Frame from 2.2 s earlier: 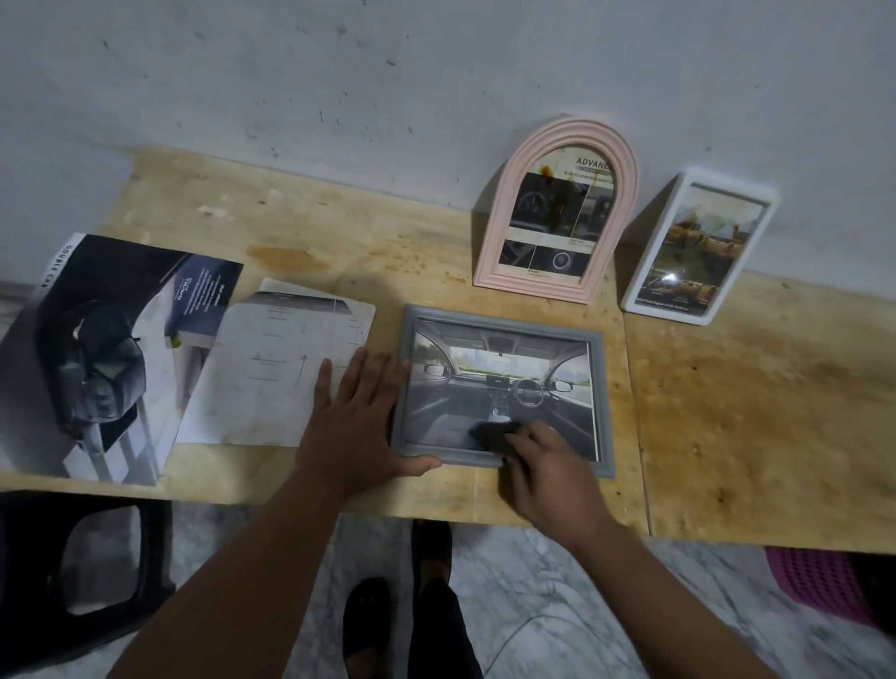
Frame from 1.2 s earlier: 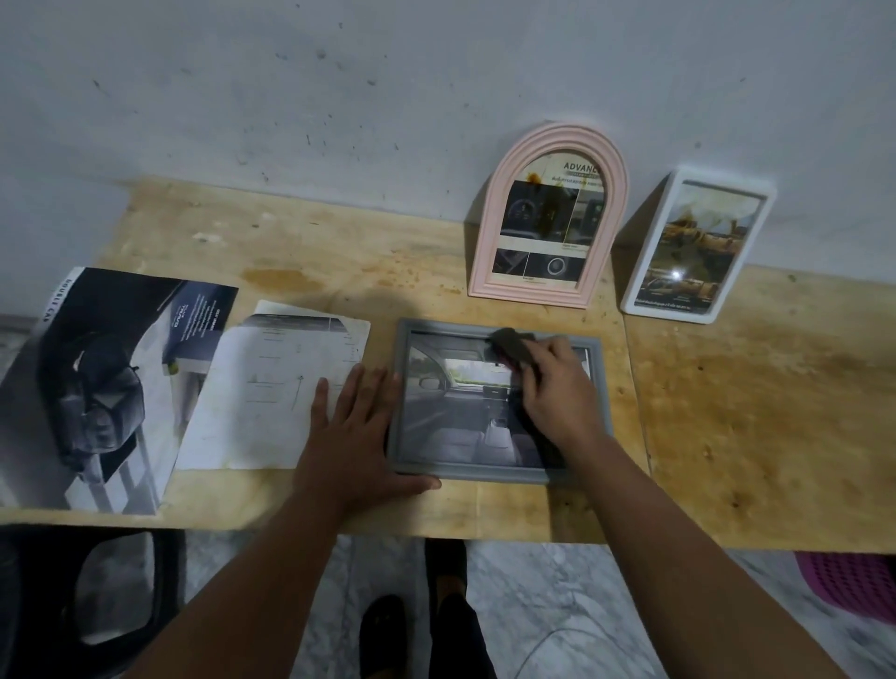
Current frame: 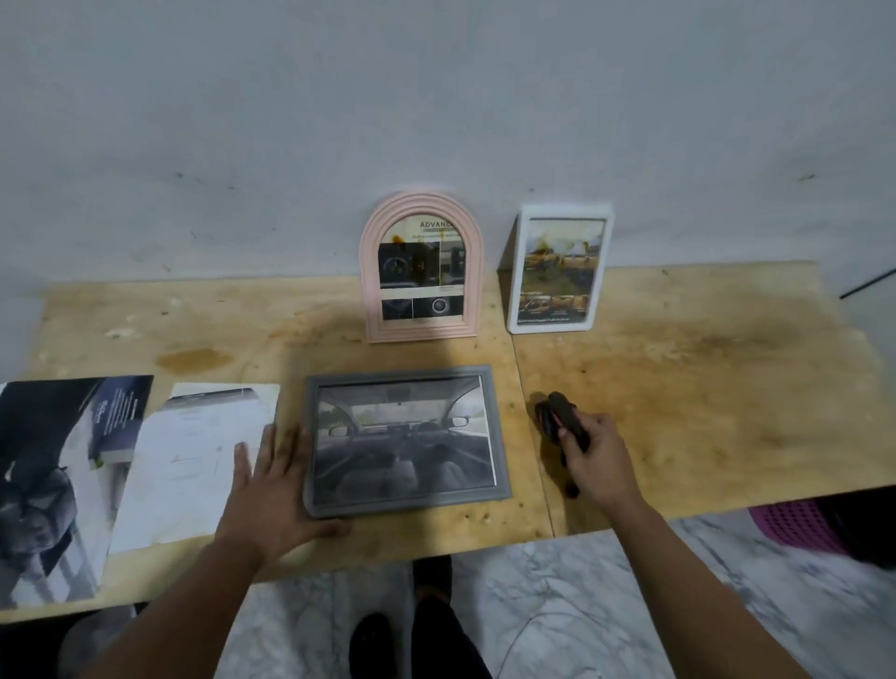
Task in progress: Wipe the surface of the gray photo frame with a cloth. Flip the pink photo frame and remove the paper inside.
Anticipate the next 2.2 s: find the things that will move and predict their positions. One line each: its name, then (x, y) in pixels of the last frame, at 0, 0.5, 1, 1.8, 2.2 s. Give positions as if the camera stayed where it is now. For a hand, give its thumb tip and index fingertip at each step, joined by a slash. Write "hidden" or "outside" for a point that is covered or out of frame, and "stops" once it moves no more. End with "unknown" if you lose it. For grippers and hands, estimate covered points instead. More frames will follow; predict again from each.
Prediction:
gray photo frame: (405, 440) (407, 439) (395, 452) (224, 283) (237, 273)
left hand: (349, 522)/(302, 430) (359, 475)/(315, 442) (329, 462)/(304, 475) (121, 299)/(110, 287) (151, 291)/(138, 274)
right hand: (561, 432)/(563, 416) (522, 434)/(551, 400) (476, 435)/(483, 452) (301, 277)/(307, 265) (298, 280)/(303, 261)

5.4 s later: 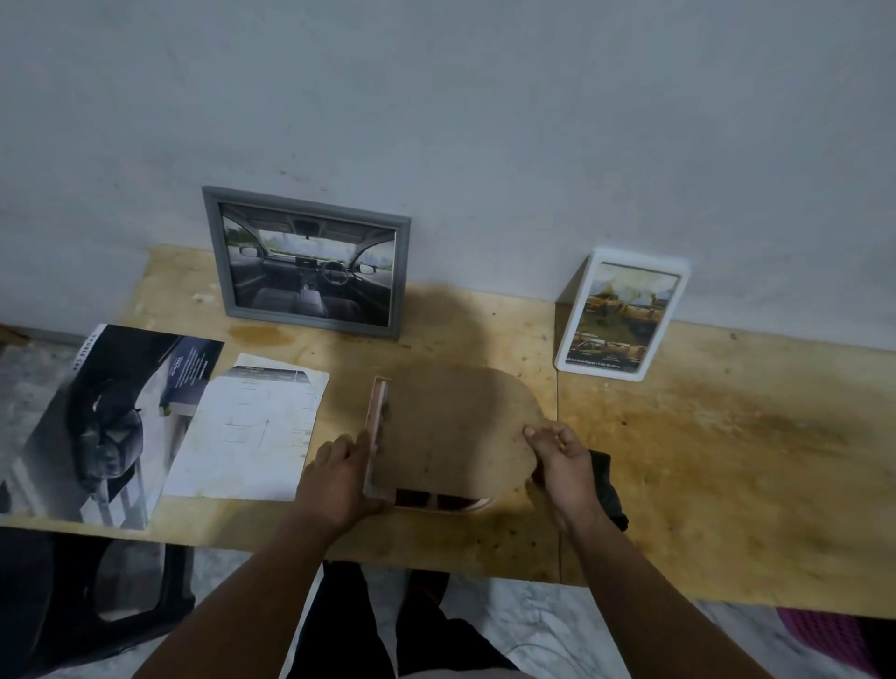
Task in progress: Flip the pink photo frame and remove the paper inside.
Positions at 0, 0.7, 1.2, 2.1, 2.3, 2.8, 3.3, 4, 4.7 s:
pink arched photo frame: (441, 448) (440, 445) (452, 469) stops
brown arched back panel: (456, 433) (482, 339) stops
arched car brochure cutout: (431, 498) (431, 498) (450, 469) (400, 415) (286, 407) (100, 419) (106, 428) stops
white-backed arched picture: (245, 433) (245, 433) (245, 433) (245, 433) (245, 433) (245, 433) (245, 433) (245, 433) (224, 438)
left hand: (394, 503)/(366, 431) (389, 495)/(368, 425) (395, 528)/(374, 450) (330, 455)/(332, 452) (220, 453)/(222, 448) (48, 482)/(42, 510) (121, 496)/(119, 454) (126, 501)/(117, 458) (137, 476)/(128, 442)
right hand: (528, 432)/(530, 436) (527, 363)/(538, 350) (458, 504)/(520, 448) (457, 411)/(464, 388) (347, 377)/(346, 357) (143, 374)/(148, 358) (232, 429)/(268, 371) (228, 435)/(266, 374) (231, 439)/(265, 377)

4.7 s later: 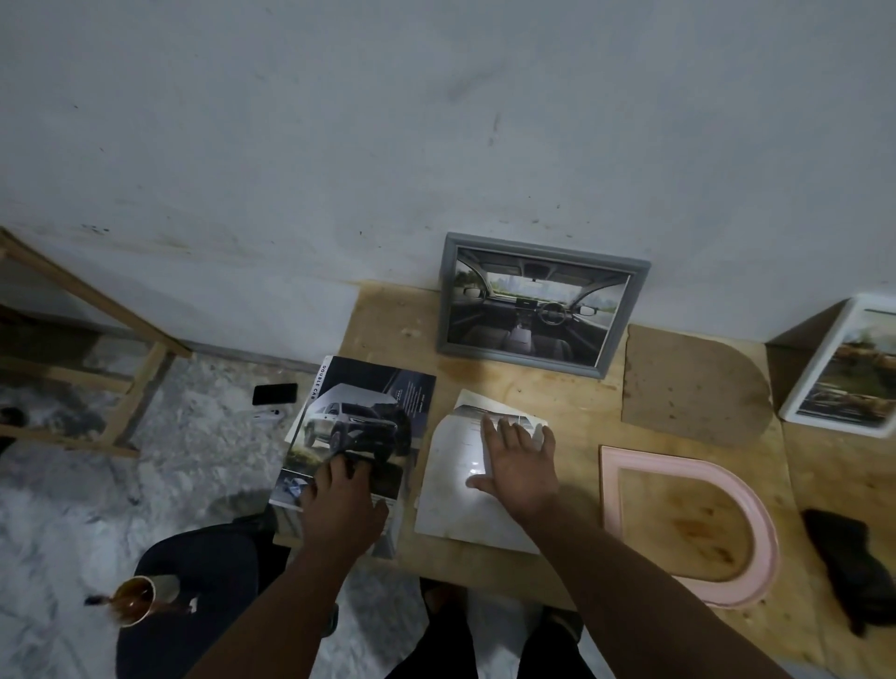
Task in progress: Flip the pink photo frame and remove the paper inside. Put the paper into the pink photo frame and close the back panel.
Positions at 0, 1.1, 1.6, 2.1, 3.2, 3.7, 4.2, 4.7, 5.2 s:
brown arched back panel: (696, 386) (696, 386) (696, 386) (696, 386) (713, 385) (739, 512) (686, 530) (684, 530) (691, 532)
white-backed arched picture: (473, 477) (629, 442) (827, 559) (852, 571) outside outside hidden hidden hidden
left hand: (385, 507)/(369, 471) (548, 453)/(539, 455) (638, 499)/(623, 478) (635, 542)/(609, 499) (636, 528)/(608, 482) (625, 531)/(611, 498) (624, 536)/(602, 500) (645, 551)/(634, 479) (640, 578)/(599, 517)
right hand: (467, 476)/(489, 415) (605, 441)/(657, 411) (792, 553)/(810, 564) (747, 561)/(768, 531) (767, 429)/(787, 438) (829, 549)/(833, 497) (757, 578)/(781, 531) (739, 581)/(732, 514) (754, 580)/(751, 532)

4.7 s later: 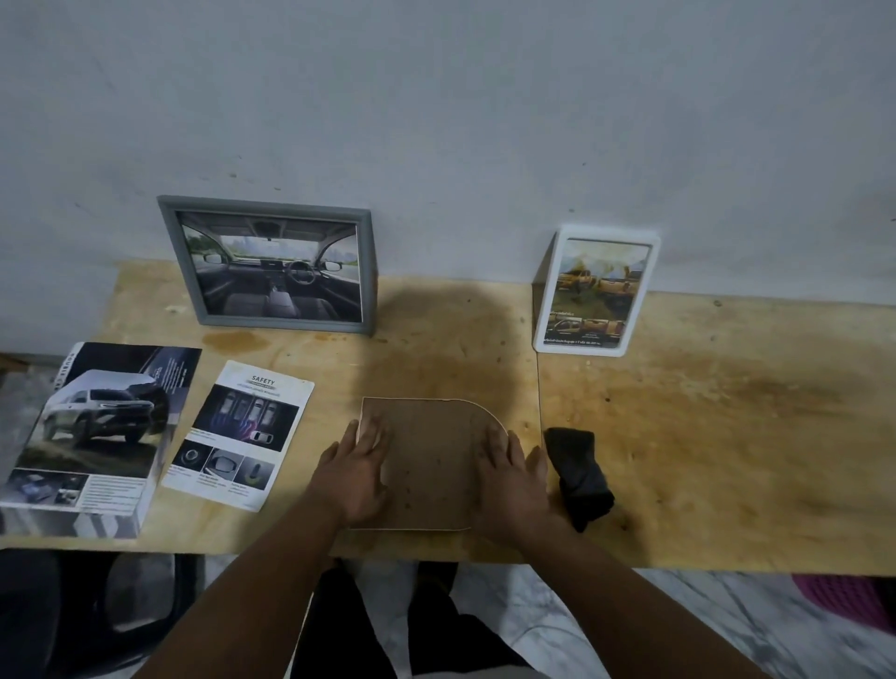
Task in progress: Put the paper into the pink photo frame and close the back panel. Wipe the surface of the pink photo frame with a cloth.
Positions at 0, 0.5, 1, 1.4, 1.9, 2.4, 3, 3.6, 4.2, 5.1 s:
dark cloth: (578, 475) (578, 475) (578, 475) (578, 475) (574, 476) (558, 454) (432, 370) (379, 394) (387, 384) (392, 382)
pink arched photo frame: (428, 465) (428, 465) (432, 466) (444, 406) (421, 405) stops
brown arched back panel: (428, 463) (432, 464) (432, 466) (445, 401) hidden hidden hidden hidden hidden hidden
left hand: (389, 489)/(389, 424) (380, 514)/(359, 465) (390, 541)/(391, 479) (400, 448)/(394, 428) (357, 430)/(373, 439) (382, 449)/(359, 430) (405, 467)/(368, 390) (398, 482)/(363, 402) stops
right hand: (471, 502)/(477, 443) (475, 498)/(492, 456) (496, 459)/(498, 465) (545, 380)/(523, 393) (564, 451)/(598, 451) (549, 443)/(537, 446) (440, 369)/(445, 356) (402, 410)/(393, 391) (410, 415)/(400, 385) (417, 382)/(409, 364)

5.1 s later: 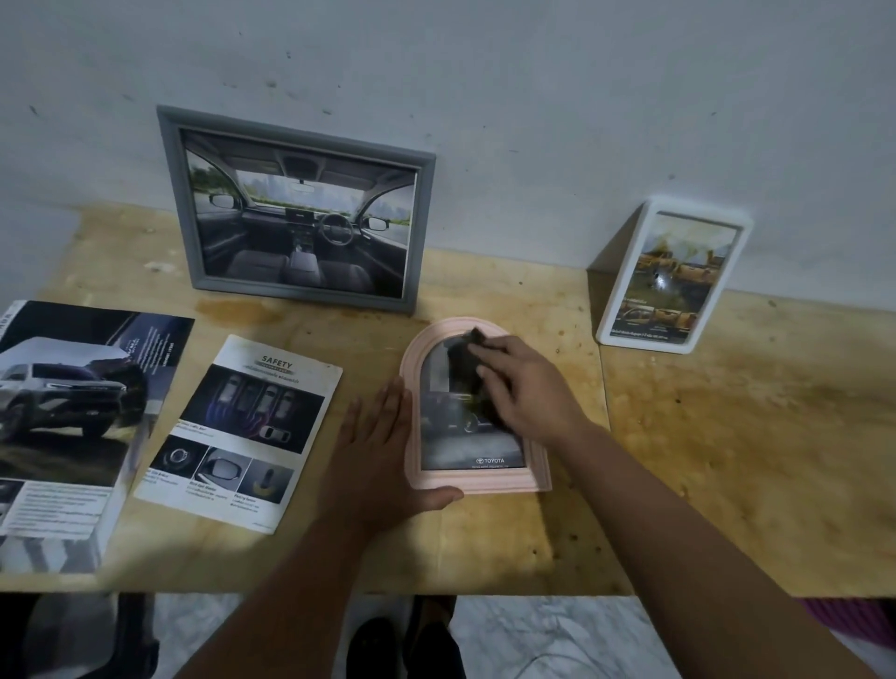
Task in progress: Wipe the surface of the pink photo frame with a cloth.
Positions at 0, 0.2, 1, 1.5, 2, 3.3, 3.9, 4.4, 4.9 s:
dark cloth: (473, 364) (470, 376) (490, 402) (478, 398) (474, 389) (456, 420) (474, 429) (494, 398) (468, 390)
right hand: (485, 370)/(472, 348) (479, 396)/(469, 381) (501, 418)/(488, 410) (488, 432)/(473, 402) (486, 396)/(496, 364) (482, 453)/(471, 418) (500, 486)/(483, 440) (514, 424)/(504, 384) (498, 394)/(476, 371)

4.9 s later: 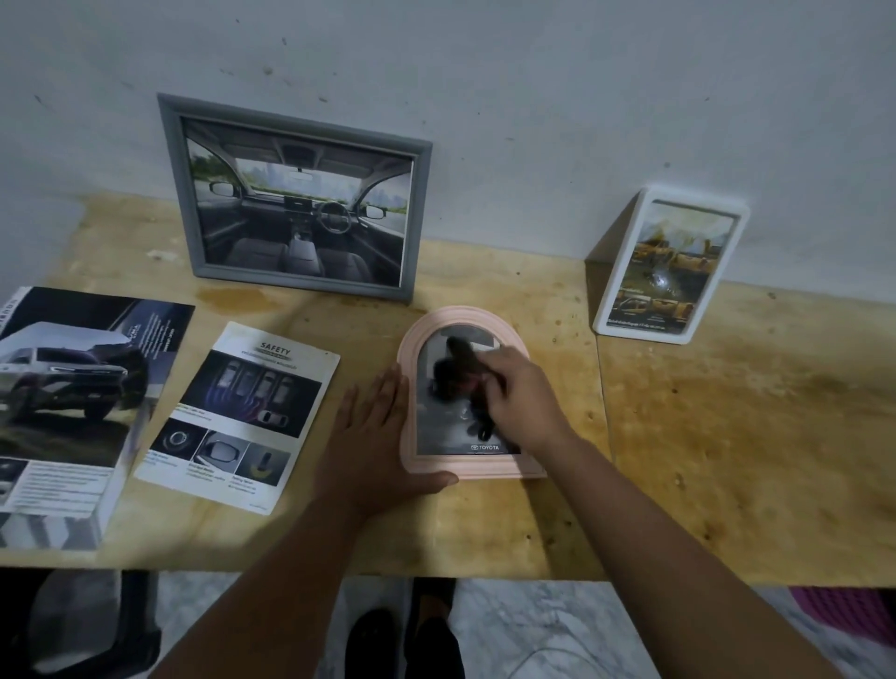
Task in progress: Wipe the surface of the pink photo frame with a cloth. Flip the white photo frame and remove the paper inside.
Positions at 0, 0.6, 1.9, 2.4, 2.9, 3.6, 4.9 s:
dark cloth: (462, 375) (475, 333) (649, 454) stops
pink arched photo frame: (469, 393) (469, 393) (475, 390) (516, 296) (527, 236) stops
white-backed arched picture: (466, 392) (466, 392) (476, 387) (516, 296) (526, 238) stops
white photo frame: (669, 266) (669, 266) (669, 266) (669, 266) (669, 266) (671, 266) (478, 441)
left hand: (453, 477)/(402, 380) (454, 476)/(401, 379) (443, 409)/(412, 392) (478, 313)/(465, 309) (504, 263)/(448, 225) (670, 274)/(624, 252) (479, 532)/(501, 489)
right hand: (492, 380)/(470, 357) (493, 372)/(484, 325) (542, 425)/(555, 396) (564, 324)/(569, 309) (564, 296)/(583, 268) (732, 255)/(738, 252) (560, 441)/(557, 409)

